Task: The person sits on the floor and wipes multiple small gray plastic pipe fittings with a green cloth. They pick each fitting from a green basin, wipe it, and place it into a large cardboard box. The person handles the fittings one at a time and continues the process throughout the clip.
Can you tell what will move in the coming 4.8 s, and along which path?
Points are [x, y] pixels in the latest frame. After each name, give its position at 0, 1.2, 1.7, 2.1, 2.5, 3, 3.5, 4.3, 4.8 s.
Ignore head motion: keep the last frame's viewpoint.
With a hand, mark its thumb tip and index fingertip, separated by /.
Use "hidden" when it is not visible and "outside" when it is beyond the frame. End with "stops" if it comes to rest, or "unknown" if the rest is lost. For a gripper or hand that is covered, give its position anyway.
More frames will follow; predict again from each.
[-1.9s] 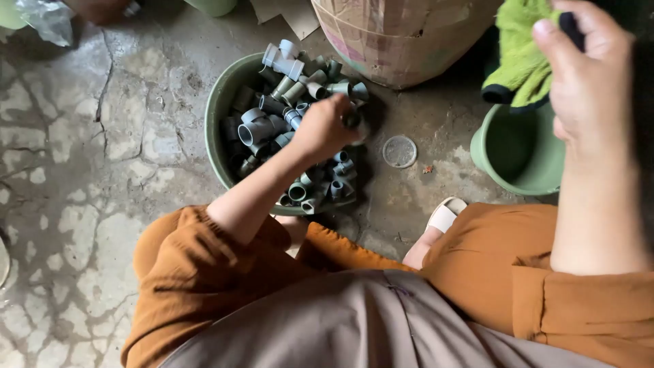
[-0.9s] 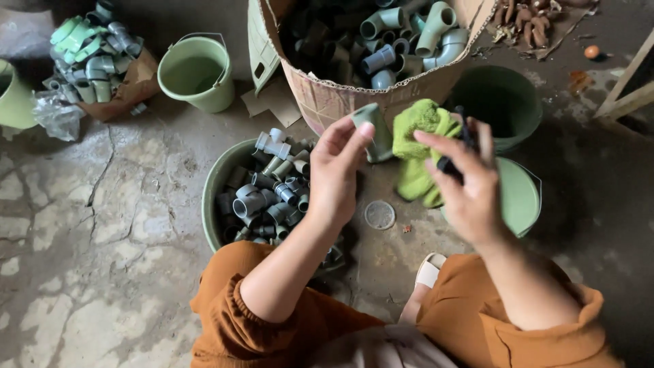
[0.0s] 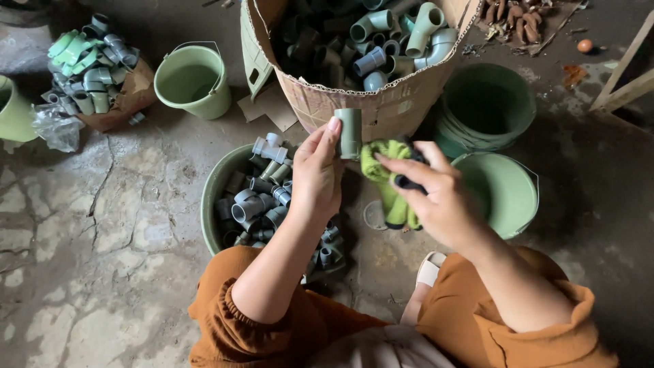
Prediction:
green cloth with black trim: [391, 179] [415, 157] [411, 159] [412, 161] [407, 164] [411, 145] [392, 149] [410, 158] [486, 110]
gray-green pipe coupling: [348, 134] [405, 145] [401, 146] [396, 144] [391, 149] [365, 143] [339, 133] [371, 168] [369, 149]
left hand: [336, 124]/[345, 120] [400, 161]/[384, 136] [402, 160]/[390, 139] [402, 159]/[384, 130] [402, 162]/[387, 138] [360, 144]/[377, 149] [326, 126]/[351, 134] [396, 177]/[387, 145] [383, 158]/[375, 138]
right hand: [392, 185]/[379, 163] [423, 143]/[427, 130] [423, 149]/[426, 133] [417, 146]/[417, 130] [407, 150]/[405, 132] [402, 160]/[404, 133] [399, 167]/[383, 155] [411, 175]/[399, 157] [483, 111]/[483, 91]

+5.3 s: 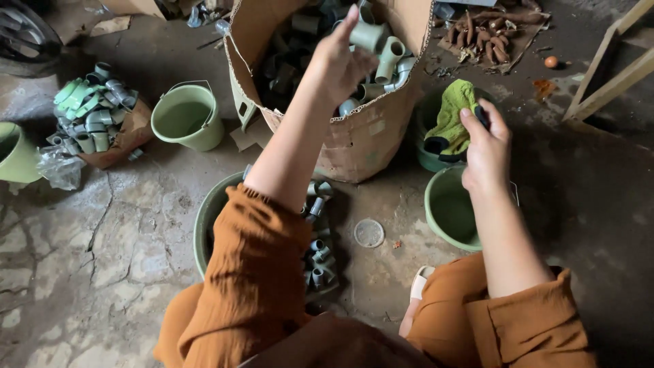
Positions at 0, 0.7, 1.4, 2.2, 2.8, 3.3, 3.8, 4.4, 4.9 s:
green cloth with black trim: [453, 121] [453, 144] [448, 132] [401, 137] [343, 194] [347, 183] [344, 228] [344, 185] [365, 180]
small gray threaded pipe adapter: hidden hidden hidden [329, 197] [292, 163] [305, 173] [295, 166] [308, 171] [322, 180]
left hand: [356, 8]/[363, 24] [310, 290]/[311, 289] [336, 255]/[334, 245] [335, 204]/[316, 206] [278, 162]/[283, 154] [315, 183]/[296, 156] [301, 176]/[277, 152] [306, 165]/[304, 161] [312, 177]/[313, 159]
right hand: [465, 112]/[476, 100] [459, 117]/[462, 118] [454, 123]/[465, 108] [410, 130]/[405, 118] [367, 204]/[345, 205] [355, 193]/[343, 173] [335, 210]/[338, 201] [341, 208]/[324, 199] [374, 185]/[369, 160]

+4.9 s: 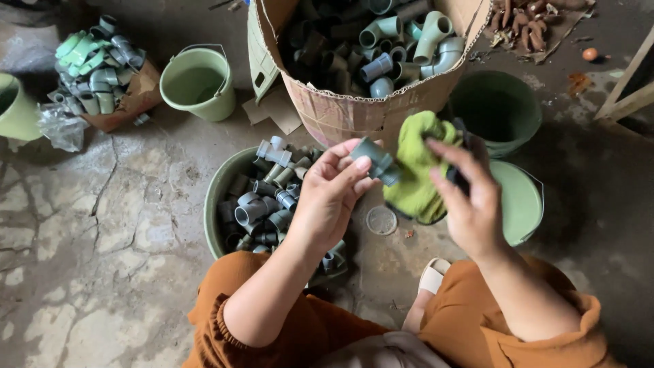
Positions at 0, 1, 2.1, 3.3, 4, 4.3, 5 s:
green cloth with black trim: [423, 166] [409, 182] [398, 185] [404, 212] [446, 173] [501, 124] [521, 102]
small gray threaded pipe adapter: [375, 162] [390, 165] [363, 141] [396, 162] [403, 190] [358, 140] hidden
left hand: [367, 158]/[365, 138] [381, 154]/[379, 141] [359, 152]/[359, 137] [385, 183]/[380, 161] [397, 193]/[411, 181] [347, 148]/[355, 160] [461, 101]/[457, 124]
right hand: [432, 172]/[431, 144] [409, 171]/[409, 153] [402, 190]/[401, 175] [400, 215]/[382, 203] [437, 197]/[441, 182] [506, 113]/[525, 105] [547, 87]/[554, 96]

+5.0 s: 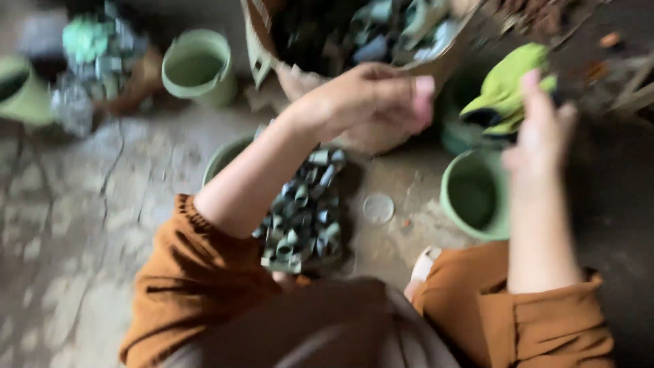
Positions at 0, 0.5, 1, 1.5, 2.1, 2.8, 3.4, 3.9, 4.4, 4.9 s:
green cloth with black trim: [508, 90] [504, 106] [500, 109] [499, 109] [473, 110] [402, 151] [346, 177] [355, 190] [363, 197] [358, 212]
light blue-gray pipe tee: [270, 137] [270, 137] [270, 137] [266, 134] [368, 227] [350, 159] [269, 147] [268, 153] [300, 157] [279, 148]
left hand: [427, 86]/[428, 111] [284, 175]/[273, 169] [274, 143]/[276, 120] [276, 157]/[256, 147] [368, 214]/[356, 164] [341, 164]/[293, 97] [295, 125]/[324, 116] [299, 137]/[304, 122] [327, 138]/[317, 131] [354, 156]/[295, 123]
right hand: [533, 74]/[543, 84] [527, 88]/[512, 83] [516, 87]/[516, 78] [514, 89]/[514, 80] [491, 93]/[503, 90] [396, 162]/[406, 132] [337, 204]/[333, 192] [354, 196]/[348, 174] [364, 183]/[363, 159] [344, 189]/[344, 174]

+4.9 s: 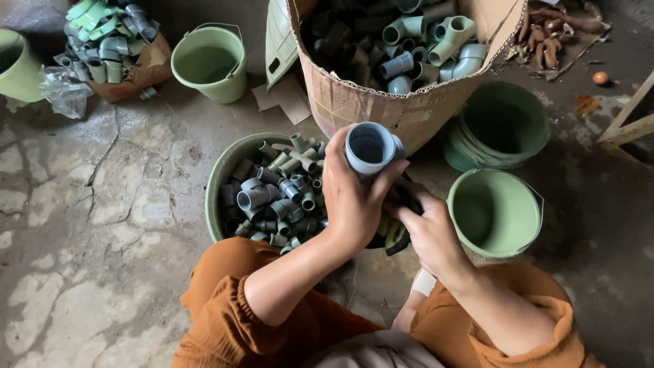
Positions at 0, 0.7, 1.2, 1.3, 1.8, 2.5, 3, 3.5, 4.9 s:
green cloth with black trim: [394, 223] [398, 159] [429, 158] [418, 151] [421, 170] [410, 169] [414, 167] [386, 188] [424, 164]
light blue-gray pipe tee: [372, 153] [358, 159] [360, 168] [382, 198] [372, 160] [386, 152] [378, 160] [341, 134] [389, 179]
left hand: [406, 166]/[349, 128] [365, 144]/[350, 142] [337, 127]/[355, 136] [387, 158]/[392, 150] [357, 133]/[358, 137] [395, 160]/[358, 137] [384, 154]/[372, 141] [308, 104]/[351, 117] [394, 179]/[380, 171]
right hand: [382, 198]/[382, 184] [399, 185]/[381, 167] [434, 173]/[425, 155] [421, 180]/[415, 152] [420, 183]/[417, 150] [404, 175]/[421, 145] [410, 182]/[411, 146] [394, 211]/[382, 200] [421, 189]/[408, 163]

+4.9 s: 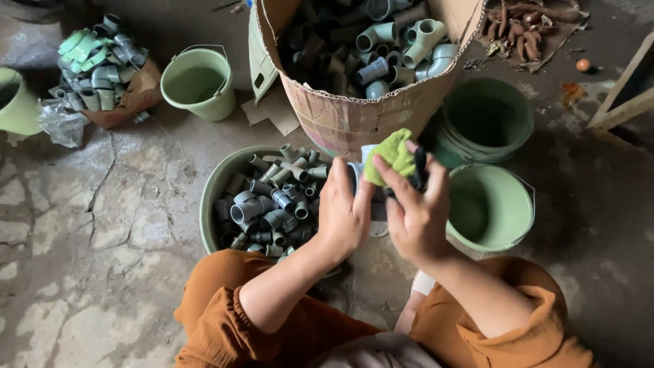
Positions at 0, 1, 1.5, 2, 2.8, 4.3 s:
green cloth with black trim: [392, 160] [422, 154] [481, 121] [492, 118] [469, 123] [395, 138]
light blue-gray pipe tee: [364, 178] [374, 167] [385, 60] outside hidden hidden
small gray-green pipe fitting: hidden hidden hidden hidden [282, 268] [372, 168]
left hand: [367, 178]/[356, 171] [386, 189]/[357, 163] [369, 31]/[369, 53] outside/[444, 18] [303, 267]/[300, 265] [388, 164]/[385, 135]
right hand: [394, 184]/[376, 161] [425, 175]/[414, 162] [500, 103]/[505, 89] [509, 108]/[509, 106] [487, 110]/[498, 98] [395, 162]/[384, 138]

